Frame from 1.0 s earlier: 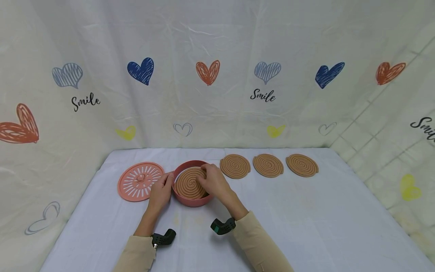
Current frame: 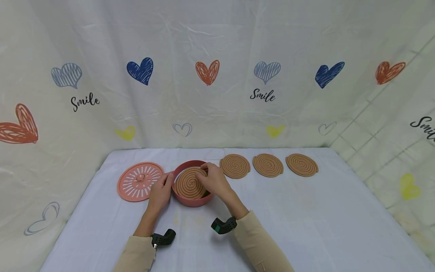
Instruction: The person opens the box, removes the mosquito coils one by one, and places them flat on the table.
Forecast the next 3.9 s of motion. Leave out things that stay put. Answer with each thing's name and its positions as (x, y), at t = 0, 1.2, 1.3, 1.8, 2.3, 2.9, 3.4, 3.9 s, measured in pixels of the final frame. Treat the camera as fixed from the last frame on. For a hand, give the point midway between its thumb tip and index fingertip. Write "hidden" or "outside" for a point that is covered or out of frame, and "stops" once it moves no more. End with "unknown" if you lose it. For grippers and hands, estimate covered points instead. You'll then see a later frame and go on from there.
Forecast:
brown spiral mosquito coil: (192, 183) (191, 182) (191, 181) (191, 181) (193, 179) (197, 175) (201, 173) (203, 173)
right hand: (204, 171) (199, 174) (198, 174) (199, 175) (201, 171) (207, 167) (211, 165) (214, 164)

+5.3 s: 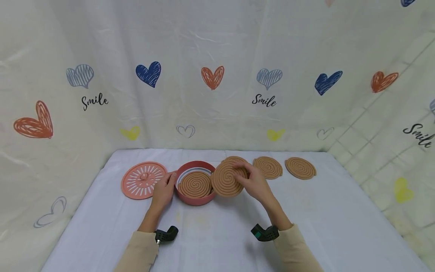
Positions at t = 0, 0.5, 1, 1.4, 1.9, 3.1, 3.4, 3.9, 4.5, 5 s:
brown spiral mosquito coil: (228, 178) (237, 184) (240, 188) (240, 191) (240, 194) (241, 195) stops
right hand: (239, 172) (249, 176) (252, 181) (252, 184) (252, 187) (255, 187) (256, 188) (257, 188) (254, 182) (249, 179)

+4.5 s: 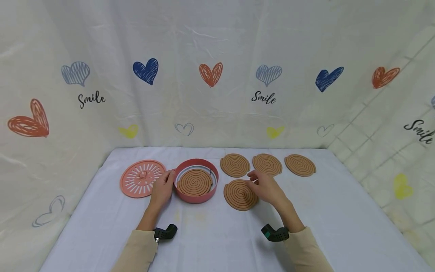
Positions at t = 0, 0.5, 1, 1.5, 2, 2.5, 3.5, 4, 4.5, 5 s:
right hand: (253, 180) (248, 176) (239, 173) (237, 174) (239, 174) (243, 174) (224, 170) (216, 171) (213, 173) (211, 174)

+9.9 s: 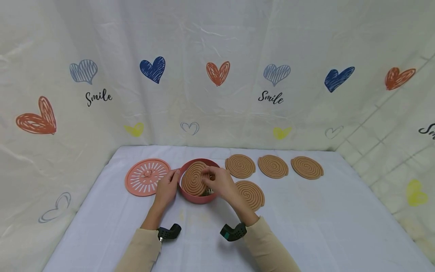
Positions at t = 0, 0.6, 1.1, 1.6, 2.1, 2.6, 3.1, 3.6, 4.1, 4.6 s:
brown spiral mosquito coil: (196, 178) (196, 178) (197, 178) (197, 179) (198, 179) (199, 178) (206, 177) (213, 176) (219, 175) (224, 175)
right hand: (207, 177) (207, 176) (209, 176) (209, 177) (209, 178) (211, 176) (219, 175) (228, 174) (235, 174) (240, 174)

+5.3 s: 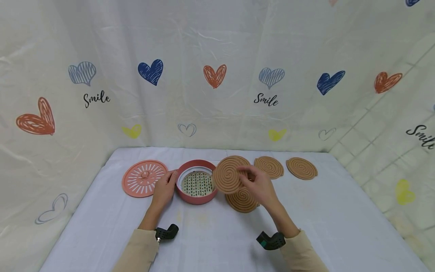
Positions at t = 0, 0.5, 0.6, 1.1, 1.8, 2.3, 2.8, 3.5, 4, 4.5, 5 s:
brown spiral mosquito coil: (228, 175) (237, 175) (238, 175) (243, 176) (243, 176) (243, 177) (243, 177) (252, 178) (260, 180) (270, 184) (278, 188)
right hand: (244, 174) (253, 172) (254, 172) (259, 173) (258, 174) (258, 175) (259, 175) (268, 176) (277, 177) (288, 179) (297, 183)

